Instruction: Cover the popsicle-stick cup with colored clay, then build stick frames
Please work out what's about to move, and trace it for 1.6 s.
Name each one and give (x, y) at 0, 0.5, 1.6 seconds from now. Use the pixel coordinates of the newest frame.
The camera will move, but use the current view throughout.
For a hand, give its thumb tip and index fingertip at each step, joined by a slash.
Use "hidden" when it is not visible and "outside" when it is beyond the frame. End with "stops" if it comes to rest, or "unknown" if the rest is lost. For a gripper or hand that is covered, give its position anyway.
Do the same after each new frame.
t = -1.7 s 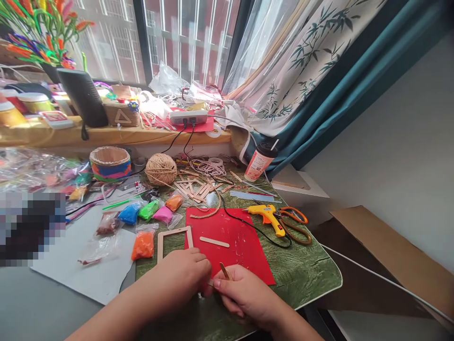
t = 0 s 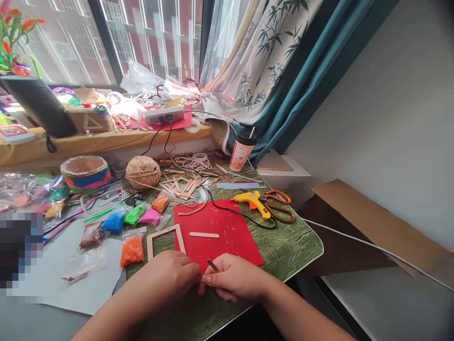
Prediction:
wooden popsicle stick: (198, 283) (195, 299) (205, 293)
thin brown craft tool: (213, 266) (214, 287) (216, 286)
left hand: (193, 275)/(192, 286) (194, 276)/(196, 284) (192, 297)/(192, 296)
right hand: (201, 281)/(201, 299) (209, 303)/(203, 315) (200, 303)/(199, 315)

